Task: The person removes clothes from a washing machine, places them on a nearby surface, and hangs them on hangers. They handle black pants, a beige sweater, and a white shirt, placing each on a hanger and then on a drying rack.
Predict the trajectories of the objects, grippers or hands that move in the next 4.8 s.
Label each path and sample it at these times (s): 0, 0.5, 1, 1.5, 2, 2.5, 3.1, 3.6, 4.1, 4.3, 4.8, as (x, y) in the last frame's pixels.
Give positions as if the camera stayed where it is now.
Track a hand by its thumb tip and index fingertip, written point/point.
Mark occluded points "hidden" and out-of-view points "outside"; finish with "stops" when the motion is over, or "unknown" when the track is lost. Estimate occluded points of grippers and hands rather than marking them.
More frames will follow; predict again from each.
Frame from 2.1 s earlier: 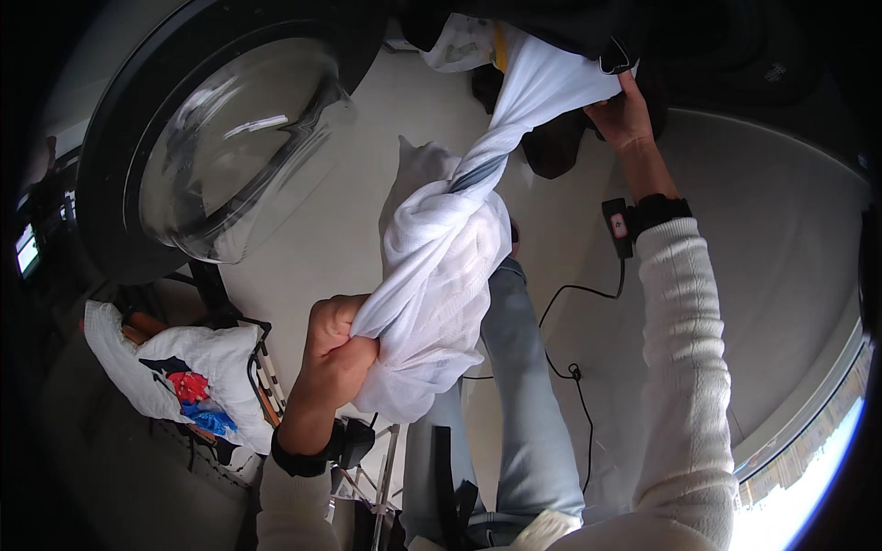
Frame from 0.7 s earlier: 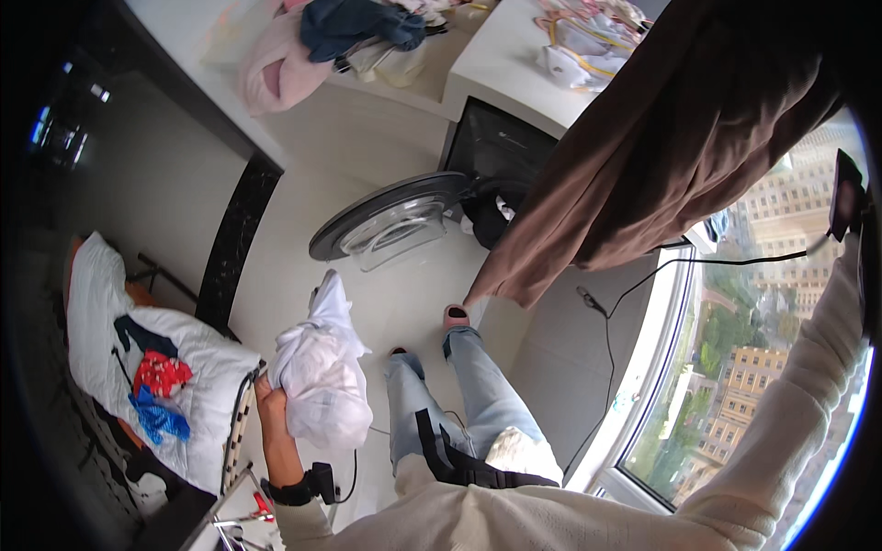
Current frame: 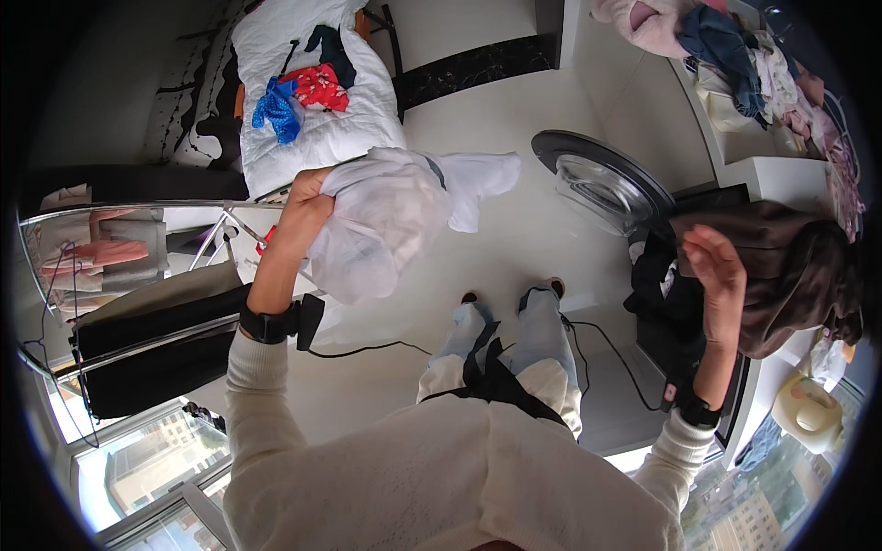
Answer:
white mesh laundry bag: (390, 218) (287, 264) (267, 210) (186, 304) (648, 368) (809, 343) (780, 426) (832, 386) hidden hidden (815, 186)
left hand: (327, 209)/(357, 181) (242, 246)/(250, 221) (208, 237)/(216, 218) (326, 257)/(321, 217) (477, 252)/(458, 165) (610, 278)/(623, 294) (705, 237)/(693, 227) (781, 184)/(777, 194) unknown
right hand: (703, 269)/(707, 242) (356, 335)/(344, 241) (285, 192)/(310, 161) unknown

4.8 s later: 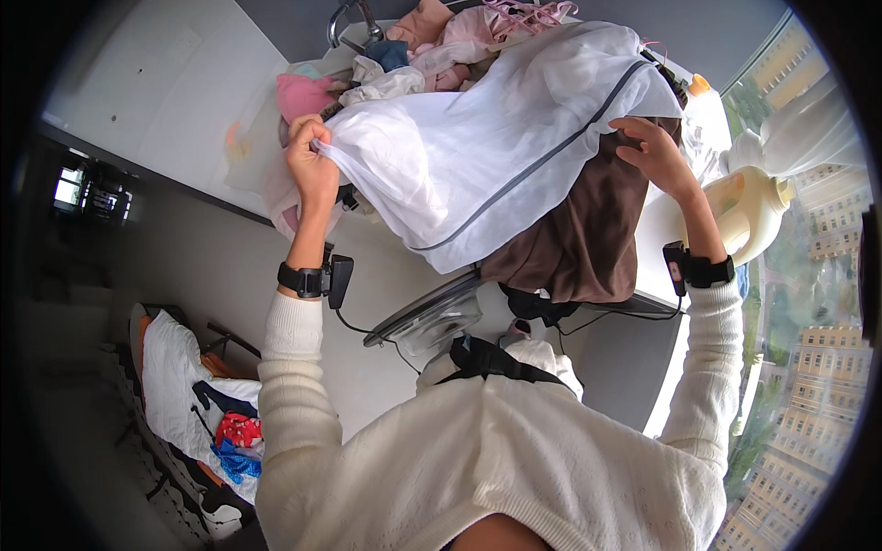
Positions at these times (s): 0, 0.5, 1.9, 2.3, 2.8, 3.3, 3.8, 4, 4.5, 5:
white mesh laundry bag: (496, 145) (488, 126) (506, 121) (515, 119) (525, 116) (517, 124) (507, 80) (547, 103) (556, 102) (542, 108)
left hand: (330, 139)/(324, 142) (300, 141)/(303, 136) (605, 64)/(603, 67) (617, 85)/(623, 77) (438, 217)/(439, 218) (438, 246)/(423, 204) (323, 100)/(333, 82) (376, 107)/(384, 92) (448, 137)/(441, 118) (435, 150)/(438, 138)
right hand: (626, 152)/(616, 125) (607, 173)/(606, 149) (634, 39)/(632, 43) (637, 45)/(628, 46) (675, 38)/(671, 38) (689, 13)/(682, 12) (732, 74)/(728, 68) (718, 110)/(713, 105) (513, 147)/(515, 132) (514, 186)/(511, 179)

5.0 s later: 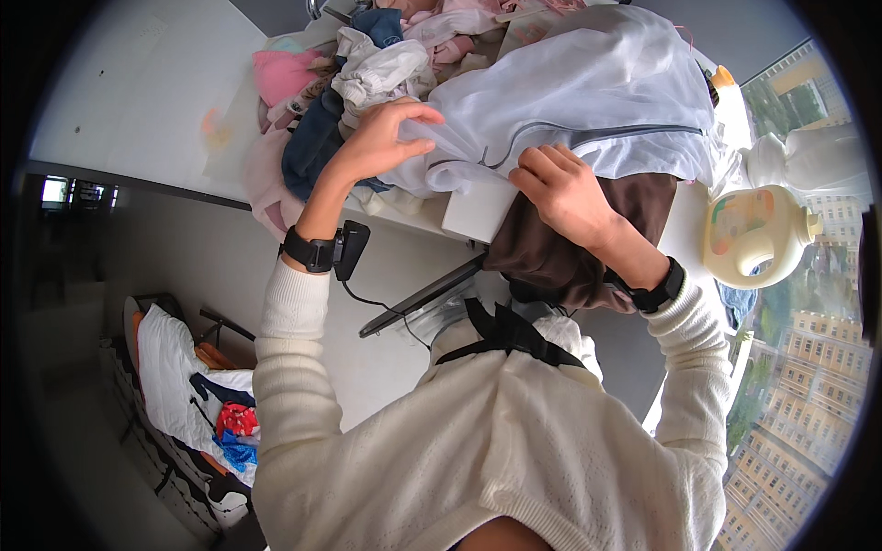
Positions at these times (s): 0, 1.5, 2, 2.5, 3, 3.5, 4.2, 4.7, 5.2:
white mesh laundry bag: (565, 99) (572, 108) (576, 105) (585, 101) (585, 101) (568, 105) (572, 116) (564, 125) (554, 124)
left hand: (436, 141)/(439, 127) (481, 158)/(476, 161) (480, 148)/(477, 151) (486, 151)/(481, 150) (497, 159)/(488, 154) (489, 161)/(477, 162) (614, 99)/(599, 103) outside (385, 151)/(406, 133)
right hand: (529, 190)/(527, 183) (493, 170)/(504, 162) (501, 157)/(507, 145) (494, 142)/(500, 144) (512, 151)/(521, 146) (585, 125)/(587, 117) (616, 123)/(616, 117) (449, 244)/(445, 237) (448, 236)/(440, 224)

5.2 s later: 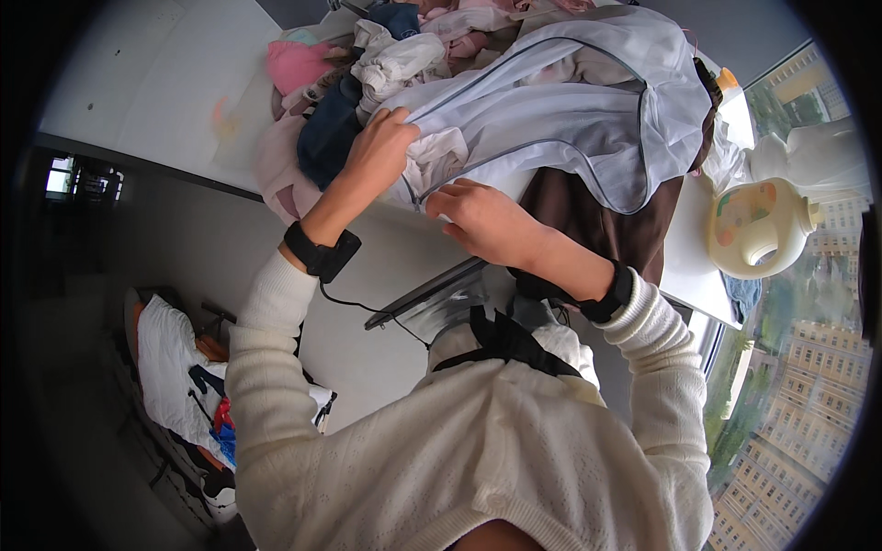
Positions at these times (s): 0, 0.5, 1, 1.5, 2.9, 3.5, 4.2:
white mesh laundry bag: (558, 117) (540, 108) (583, 91) (521, 172) stops
white long-sleeved shirt: (438, 156) (410, 136) (478, 95) (764, 41) (286, 505) (209, 494) (305, 452)
left hand: (392, 141)/(413, 124) (361, 156)/(345, 99) (359, 141)/(361, 91) (413, 125)/(405, 91) (209, 542)/(188, 531) (158, 526)/(154, 522) (249, 483)/(251, 485)
right hand: (453, 224)/(445, 212) (407, 150)/(420, 130) (493, 62)/(489, 66) (789, 92)/(773, 81) (293, 464)/(276, 453) (99, 443)/(80, 418) (268, 372)/(271, 364)

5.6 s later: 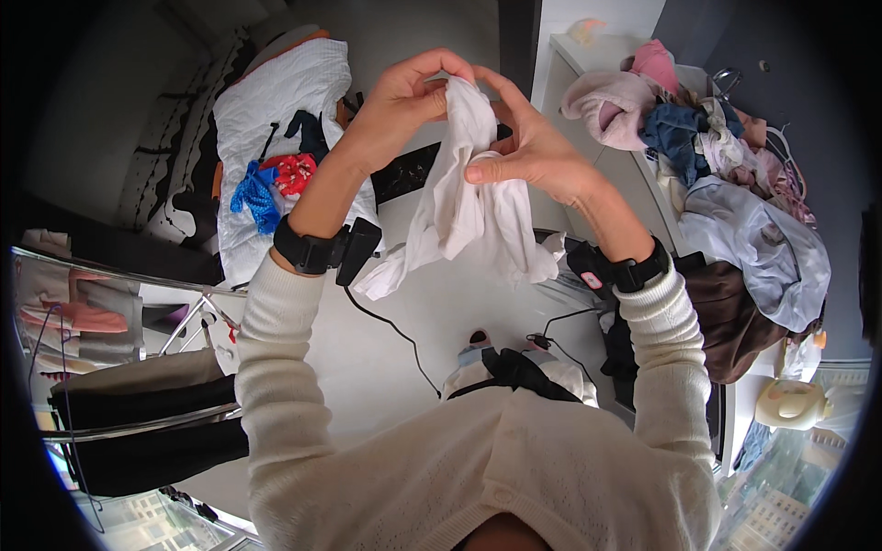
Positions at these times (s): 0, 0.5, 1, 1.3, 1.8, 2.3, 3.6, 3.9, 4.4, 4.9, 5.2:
white long-sleeved shirt: (471, 200) (491, 189) (510, 210) (493, 227) (492, 222) (484, 237) (475, 153) (448, 154) (494, 208) (471, 174) (511, 167)
pink plastic hanger: hidden hidden hidden hidden hidden hidden (790, 203) (789, 208) (779, 194) (829, 142) (708, 61)
left hand: (447, 94)/(460, 77) (449, 175)/(452, 165) (445, 196)/(473, 181) (429, 226)/(446, 225) (431, 199)/(432, 205) (414, 212)/(431, 207) (343, 46)/(313, 71) (329, 20)/(305, 35) (338, 69)/(324, 81) (338, 85)/(339, 83) (437, 97)/(401, 75)
right hand: (468, 166)/(473, 89) (519, 133)/(517, 128) (552, 136)/(548, 133) (508, 148)/(511, 154) (533, 143)/(526, 150) (499, 189)/(501, 180) (794, 214)/(795, 218) (787, 222)/(790, 227) (786, 213)/(790, 215) (829, 145)/(831, 140) (699, 107)/(711, 84)

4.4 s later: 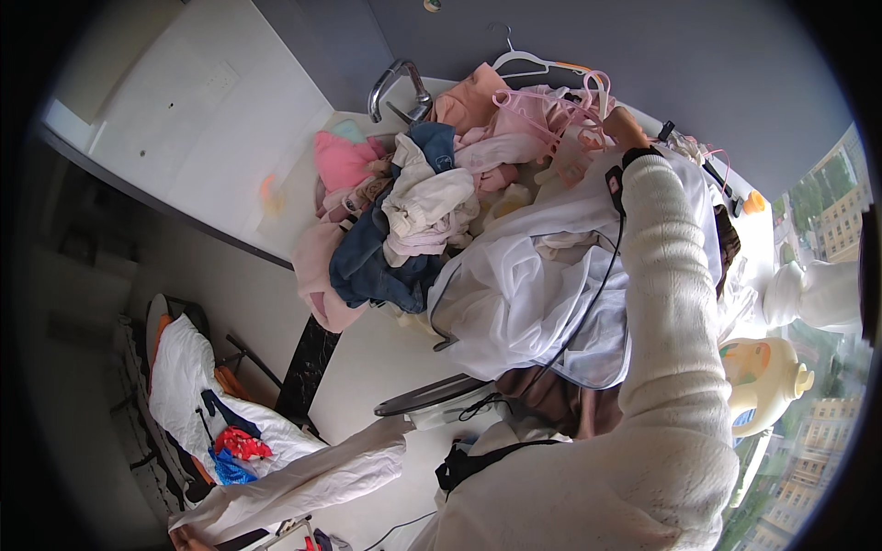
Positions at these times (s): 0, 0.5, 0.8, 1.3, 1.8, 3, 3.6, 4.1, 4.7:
white long-sleeved shirt: (303, 482) (272, 483) (265, 502) (255, 524) outside (248, 520) outside outside outside
pink plastic hanger: (572, 113) (511, 31) (194, 453) (229, 526) (281, 536) (263, 485) (229, 509) (237, 536) outside
left hand: (183, 524)/(185, 525) (189, 522)/(188, 516) (209, 528)/(195, 509) (259, 536)/(259, 529) (294, 543)/(284, 530) outside outside outside outside
right hand: (596, 124)/(605, 117) (515, 36)/(513, 18) (236, 482)/(214, 468) (284, 550)/(260, 546) (274, 515)/(264, 507) (289, 487)/(286, 477) (309, 523)/(290, 530) (282, 459)/(262, 455) (292, 548)/(273, 547)

